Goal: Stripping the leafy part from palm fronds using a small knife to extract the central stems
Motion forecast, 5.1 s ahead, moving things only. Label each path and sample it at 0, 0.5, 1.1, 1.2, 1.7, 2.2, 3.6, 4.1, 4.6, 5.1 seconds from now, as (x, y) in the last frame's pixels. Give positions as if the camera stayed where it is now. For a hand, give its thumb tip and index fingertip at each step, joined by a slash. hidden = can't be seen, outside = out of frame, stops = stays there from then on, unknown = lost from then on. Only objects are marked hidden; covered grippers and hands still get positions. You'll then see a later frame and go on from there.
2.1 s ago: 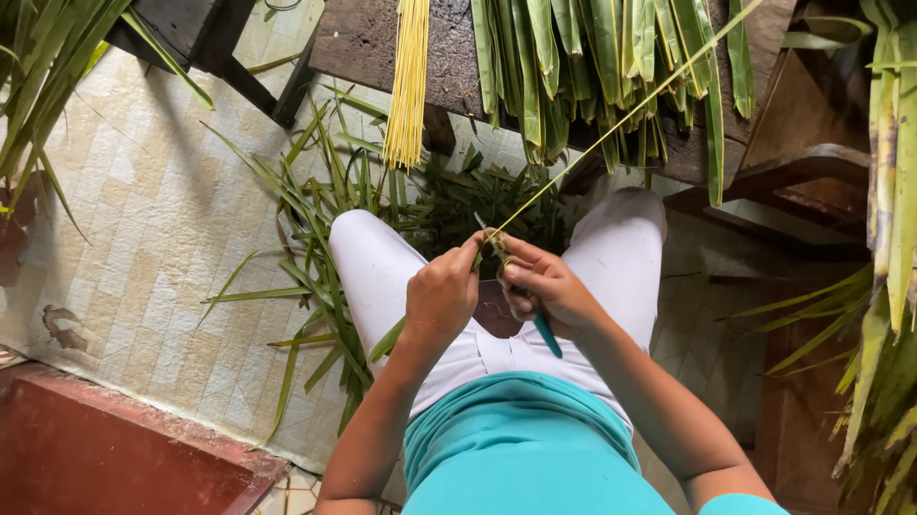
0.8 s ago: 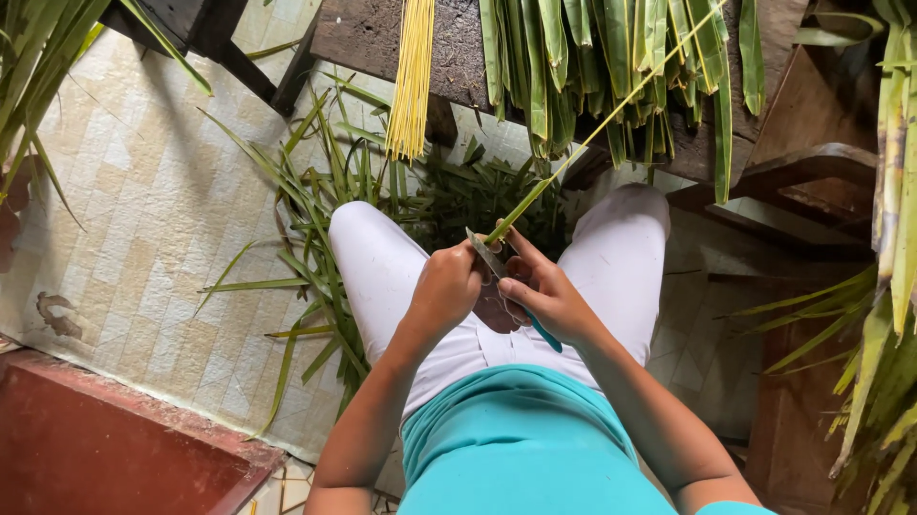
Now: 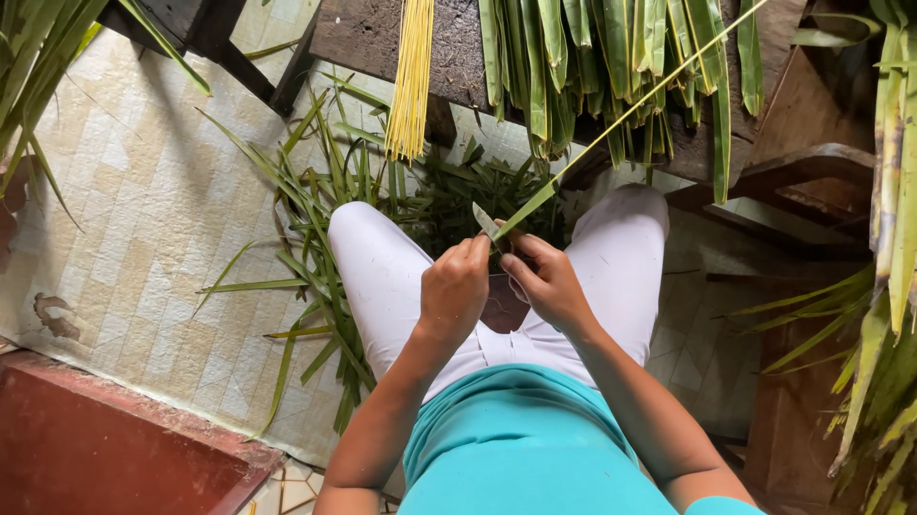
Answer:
small knife with teal handle: (509, 249) (550, 230) (509, 269) (514, 270) (563, 243) (523, 269) (581, 228) (564, 249) (558, 255) (519, 280)
palm leaflet with thin yellow central stem: (616, 124) (577, 120) (608, 120) (601, 123) (594, 128) (580, 125) (613, 125) (593, 130) (590, 127) (633, 122)
left hand: (481, 249)/(486, 243) (459, 263)/(467, 239) (462, 244)/(473, 218) (463, 242)/(476, 219) (451, 254)/(462, 230) (472, 252)/(481, 241) (461, 256)/(474, 228) (479, 258)/(490, 257) (474, 261)/(491, 253) (463, 256)/(478, 223)
right hand: (503, 261)/(494, 249) (537, 203)/(534, 168) (498, 253)/(487, 219) (505, 252)/(490, 219) (557, 206)/(543, 176) (515, 251)/(500, 220) (575, 199)/(563, 167) (555, 217)/(543, 187) (547, 225)/(533, 193) (508, 261)/(495, 225)

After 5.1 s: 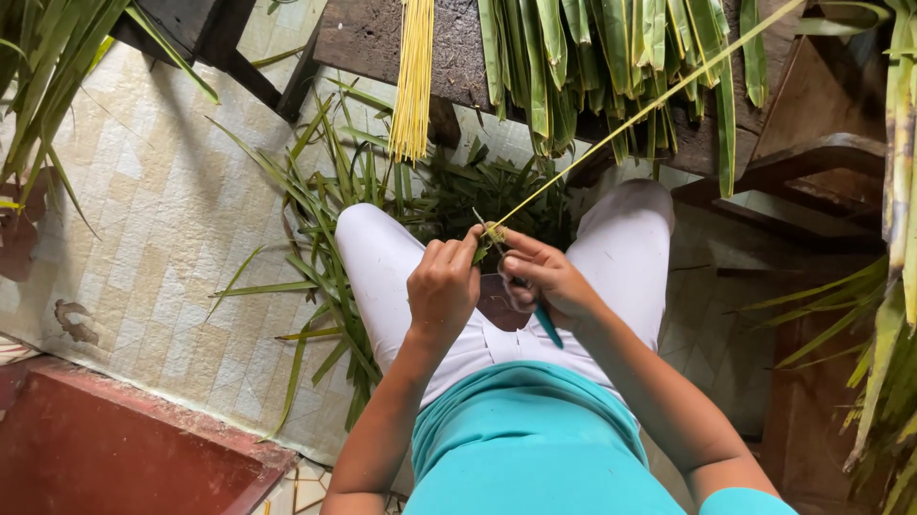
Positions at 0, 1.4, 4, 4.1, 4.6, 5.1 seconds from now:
small knife with teal handle: (520, 280) (549, 251) (497, 253) (499, 250) (517, 237) (516, 284)
palm leaflet with thin yellow central stem: (630, 122) (615, 130) (518, 143) (521, 148) (532, 138) (565, 131)
left hand: (464, 258)/(478, 225) (492, 272)/(487, 240) (502, 281)/(487, 232) (504, 281)/(490, 231) (499, 275)/(490, 231) (472, 276)/(479, 240)
right hand: (509, 262)/(496, 226) (544, 226)/(544, 190) (614, 309)/(647, 270) (532, 274)/(558, 222) (512, 236)/(513, 212) (509, 269)/(498, 224)

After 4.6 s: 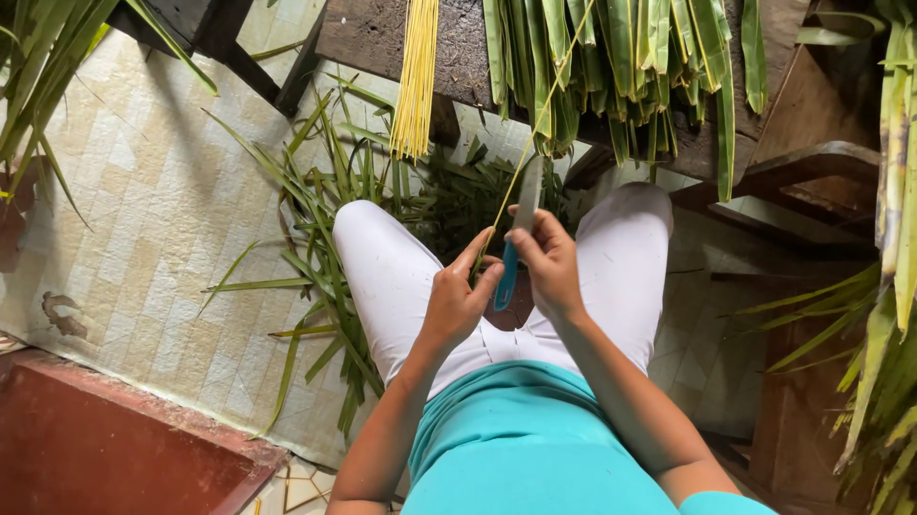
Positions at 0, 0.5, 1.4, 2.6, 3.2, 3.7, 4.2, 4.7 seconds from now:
small knife with teal handle: (517, 235) (515, 281) (520, 282) (496, 297) (501, 297) (503, 297) (505, 277) (494, 251)
palm leaflet with thin yellow central stem: (533, 136) (566, 129) (578, 128) (486, 135) (523, 146) (563, 145) (560, 140) (555, 121)
left hand: (499, 272)/(490, 228) (471, 274)/(479, 237) (462, 272)/(478, 250) (461, 260)/(473, 272) (472, 264)/(482, 267) (470, 272)/(481, 265) (473, 259)/(479, 253) (468, 258)/(473, 253)
right hand: (512, 234)/(513, 209) (509, 266)/(498, 221) (510, 263)/(493, 227) (484, 290)/(467, 243) (489, 293)/(484, 227) (492, 292)/(496, 227) (495, 266)/(491, 221) (485, 261)/(489, 210)

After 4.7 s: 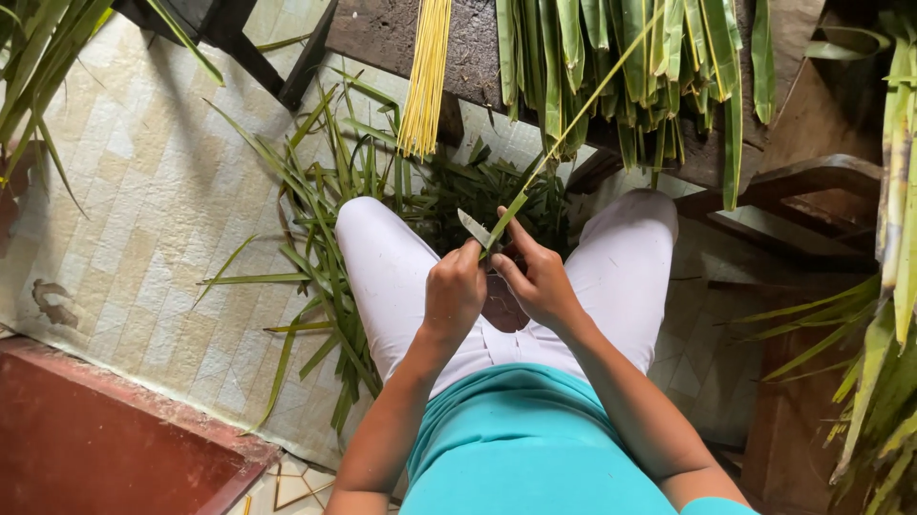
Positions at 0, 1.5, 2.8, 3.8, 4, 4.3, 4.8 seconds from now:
small knife with teal handle: (504, 252) (523, 278) (512, 281) (545, 265) (523, 279) (556, 250) (522, 293)
palm leaflet with thin yellow central stem: (572, 124) (584, 126) (608, 125) (601, 132) (599, 133) (597, 136) (516, 136)
right hand: (495, 261)/(501, 210) (510, 258)/(496, 218) (504, 264)/(492, 221) (533, 241)/(515, 205) (512, 262)/(496, 223) (547, 228)/(524, 202) (513, 286)/(500, 239)

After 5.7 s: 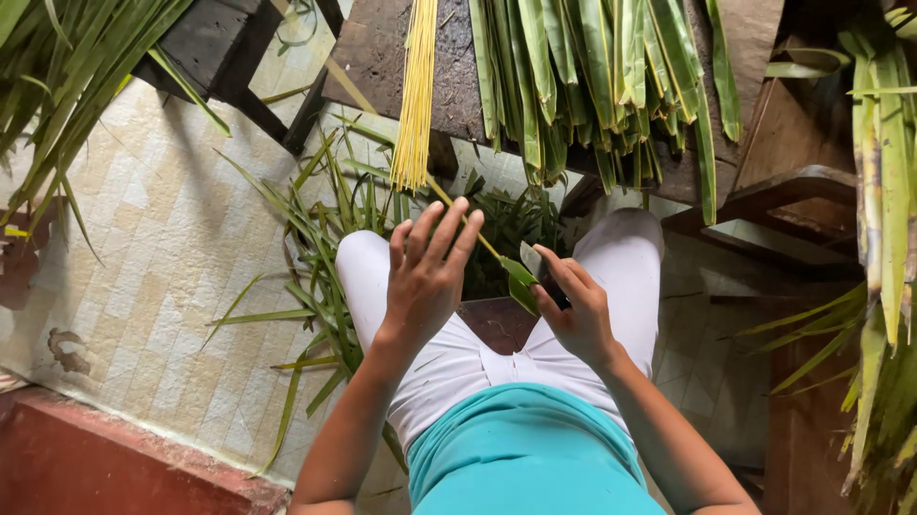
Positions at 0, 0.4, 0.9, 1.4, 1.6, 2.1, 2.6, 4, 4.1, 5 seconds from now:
small knife with teal handle: (543, 275) (549, 258) (514, 290) (517, 260) (513, 257) (509, 232) (517, 266) (542, 250) (529, 256) (549, 262)
palm leaflet with thin yellow central stem: (433, 183) (470, 278) (485, 276) (481, 296) (474, 303) (467, 300) (453, 311) (454, 336) stops
left hand: (459, 247)/(480, 217) (466, 278)/(470, 280) (494, 275)/(496, 282) (488, 285)/(500, 289) (481, 291)/(493, 295) (469, 295)/(481, 301) (459, 279)/(472, 287) (464, 305)/(470, 322) (459, 300)/(465, 316) (463, 310)/(470, 323)
right hand: (532, 284)/(537, 247) (546, 269)/(551, 236) (503, 304)/(506, 258) (512, 272)/(513, 236) (509, 266)/(515, 219) (504, 246)/(501, 209) (504, 247)/(503, 225) (529, 220)/(524, 195) (519, 235)/(514, 208) (537, 239)/(530, 209)

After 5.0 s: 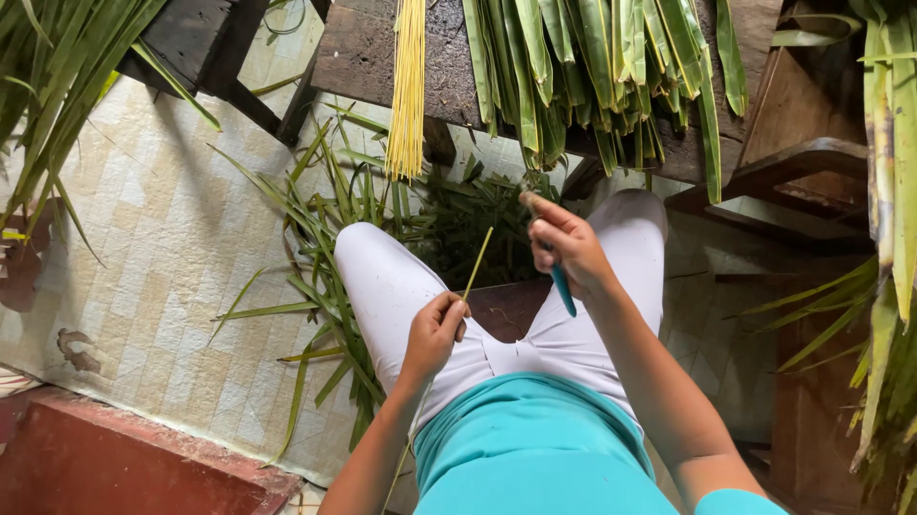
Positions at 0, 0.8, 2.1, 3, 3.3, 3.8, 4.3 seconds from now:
small knife with teal handle: (549, 249) (546, 244) (527, 282) (531, 277) (540, 270) (556, 247) (522, 286)
palm leaflet with thin yellow central stem: (451, 325) (454, 312) (461, 316) (465, 319) (458, 314) (460, 310) (461, 299)
left hand: (463, 302)/(470, 315) (467, 292)/(473, 293) (474, 295)/(487, 293) (474, 302)/(489, 300) (471, 296)/(484, 293) (470, 293)/(484, 291) (474, 283)/(487, 279)
right hand: (535, 226)/(528, 195) (532, 217)/(523, 191) (516, 264)/(503, 231) (521, 260)/(507, 230) (527, 250)/(519, 217) (539, 221)/(533, 185) (510, 267)/(497, 233)

